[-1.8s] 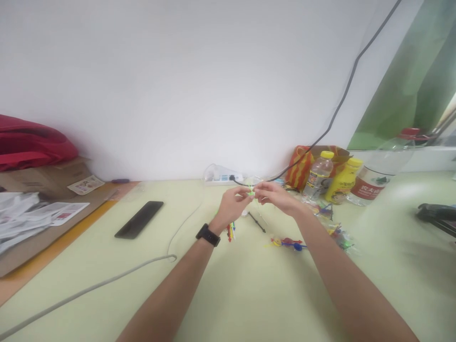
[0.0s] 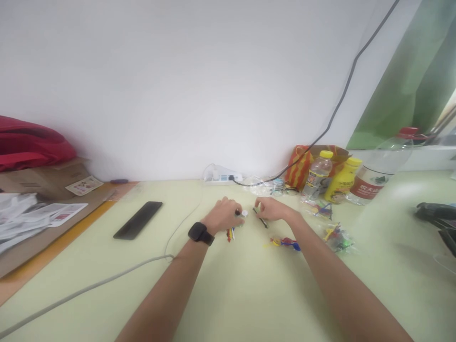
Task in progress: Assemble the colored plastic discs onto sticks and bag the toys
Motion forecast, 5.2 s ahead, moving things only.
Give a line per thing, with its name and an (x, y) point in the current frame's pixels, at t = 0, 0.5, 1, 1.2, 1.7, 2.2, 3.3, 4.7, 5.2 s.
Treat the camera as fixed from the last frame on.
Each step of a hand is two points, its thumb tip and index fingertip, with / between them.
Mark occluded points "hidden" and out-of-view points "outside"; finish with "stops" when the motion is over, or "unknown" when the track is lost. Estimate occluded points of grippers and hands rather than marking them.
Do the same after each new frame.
yellow plastic disc: (275, 242) (275, 243) (259, 208) (257, 201) (252, 196) (252, 198) (247, 220) stops
yellow plastic stick: (277, 242) (276, 242) (259, 207) (257, 200) (254, 195) (255, 196) (268, 218) stops
red plastic disc: (286, 241) (286, 241) (284, 234) (282, 228) (282, 228) (282, 228) (266, 203) (246, 214) (240, 226)
red plastic stick: (284, 241) (284, 241) (283, 234) (281, 230) (281, 230) (281, 230) (267, 204) (259, 198) (271, 212)
left hand: (245, 222)/(243, 216) (246, 219)/(249, 214) (246, 207)/(250, 204) (256, 210)/(256, 199) (257, 204)/(254, 203) (251, 209)/(254, 207) (255, 210)/(256, 202) (248, 221)/(250, 217) (239, 233)/(242, 232)
right hand: (259, 217)/(256, 210) (280, 245)/(279, 238) (262, 214)/(266, 211) (255, 206)/(262, 201) (254, 203)/(254, 200) (258, 204)/(253, 204) (266, 208)/(265, 207) (263, 206)/(260, 201) (280, 223)/(286, 219)

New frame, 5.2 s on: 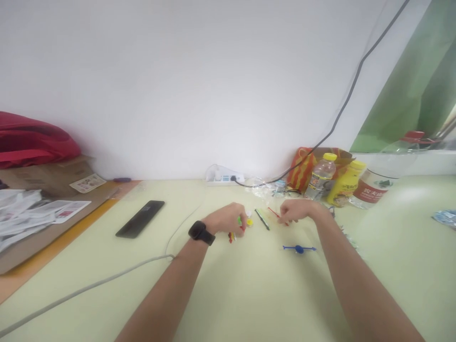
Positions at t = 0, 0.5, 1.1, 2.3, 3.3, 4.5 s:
red plastic stick: (275, 214) (278, 217) (278, 217) (278, 217) (276, 226) (269, 226)
blue plastic disc: (299, 249) (289, 239) (254, 196) (251, 232) (251, 228) (251, 228)
blue plastic stick: (299, 248) (292, 241) (254, 197) (259, 207) (257, 222) (256, 222)
left hand: (241, 235)/(244, 233) (251, 223)/(251, 217) (257, 202)/(257, 196) (249, 237)/(252, 235) (251, 229)/(252, 214) (248, 229)/(248, 213)
right hand: (283, 225)/(288, 222) (294, 248)/(290, 242) (255, 203)/(255, 199) (262, 214)/(258, 206) (258, 217)/(261, 209) (259, 217)/(256, 211)

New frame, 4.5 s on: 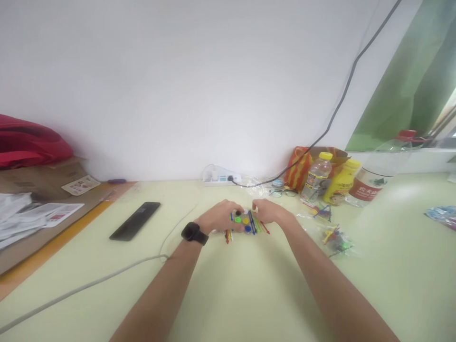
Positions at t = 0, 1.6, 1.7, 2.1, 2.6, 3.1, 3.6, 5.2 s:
clear plastic bag: (259, 191) (259, 191) (259, 191) (264, 198) (270, 203) (278, 208) (287, 215) hidden
left hand: (244, 230)/(245, 213) (233, 208)/(233, 198) (234, 208)/(234, 199) (234, 208)/(234, 199) (236, 209)/(236, 200) (236, 209)/(237, 201) (236, 208)/(237, 202) (239, 204)/(240, 199)
right hand: (256, 217)/(253, 211) (276, 199)/(275, 193) (272, 198)/(275, 190) (281, 195)/(291, 190) (303, 196)/(305, 191) (275, 205)/(276, 203) (283, 206)/(282, 202) unknown

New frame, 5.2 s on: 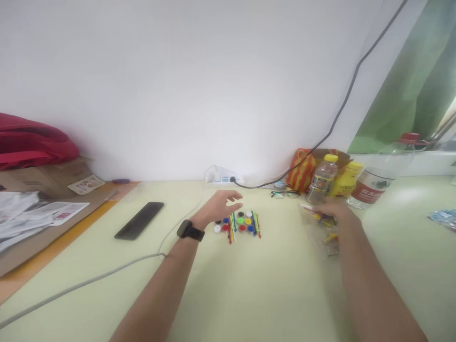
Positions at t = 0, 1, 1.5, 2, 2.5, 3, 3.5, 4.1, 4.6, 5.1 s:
clear plastic toy bag: hidden (266, 206) (275, 204) (294, 210) (305, 200) (308, 177) hidden hidden hidden hidden
yellow disc-and-stick toy: hidden (271, 211) (277, 207) (290, 217) (283, 233) stops
left hand: (243, 204)/(244, 200) (268, 202)/(265, 201) (272, 207)/(261, 206) (273, 215)/(266, 217) (278, 222)/(274, 223) (276, 223)/(274, 224) (274, 222)/(273, 224) (260, 207)/(260, 210) (255, 204)/(255, 206) (253, 202)/(252, 205)

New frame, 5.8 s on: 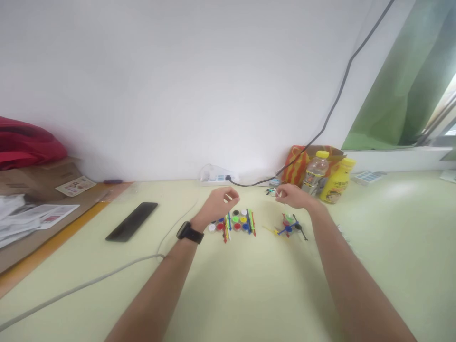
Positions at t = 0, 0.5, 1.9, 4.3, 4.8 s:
white power strip: (219, 179) (219, 179) (219, 179) (216, 178) (209, 179)
left hand: (239, 199)/(238, 201) (236, 195)/(236, 193) (262, 221)/(268, 219) (314, 260)/(320, 258) (309, 253)/(314, 251)
right hand: (278, 201)/(279, 200) (265, 201)/(268, 202) (277, 215)/(274, 213) (226, 185)/(228, 182) (221, 185)/(223, 182)

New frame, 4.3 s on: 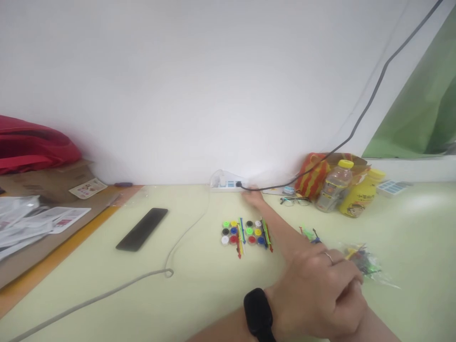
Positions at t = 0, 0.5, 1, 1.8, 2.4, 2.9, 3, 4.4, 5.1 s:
white power strip: (230, 185) (222, 185) (217, 185) (206, 185) stops
yellow disc-and-stick toy: (297, 243) (297, 243) (297, 243) (297, 243) (297, 243) (297, 243) (297, 243) (298, 235) (294, 229)
left hand: (356, 293)/(364, 292) (349, 284)/(355, 282) (347, 279)/(352, 279) (347, 282)/(352, 281) (231, 224)/(233, 223) (240, 236)/(237, 219) (240, 236)/(237, 220) (254, 186)/(250, 177) (264, 246)/(270, 239)
right hand: (239, 192)/(240, 188) (233, 191)/(235, 187) (235, 196)/(233, 187) (239, 205)/(231, 196) (283, 225)/(276, 219) (301, 241)/(301, 242) (300, 240)/(300, 240) (298, 233)/(297, 235) (297, 227)/(291, 228)

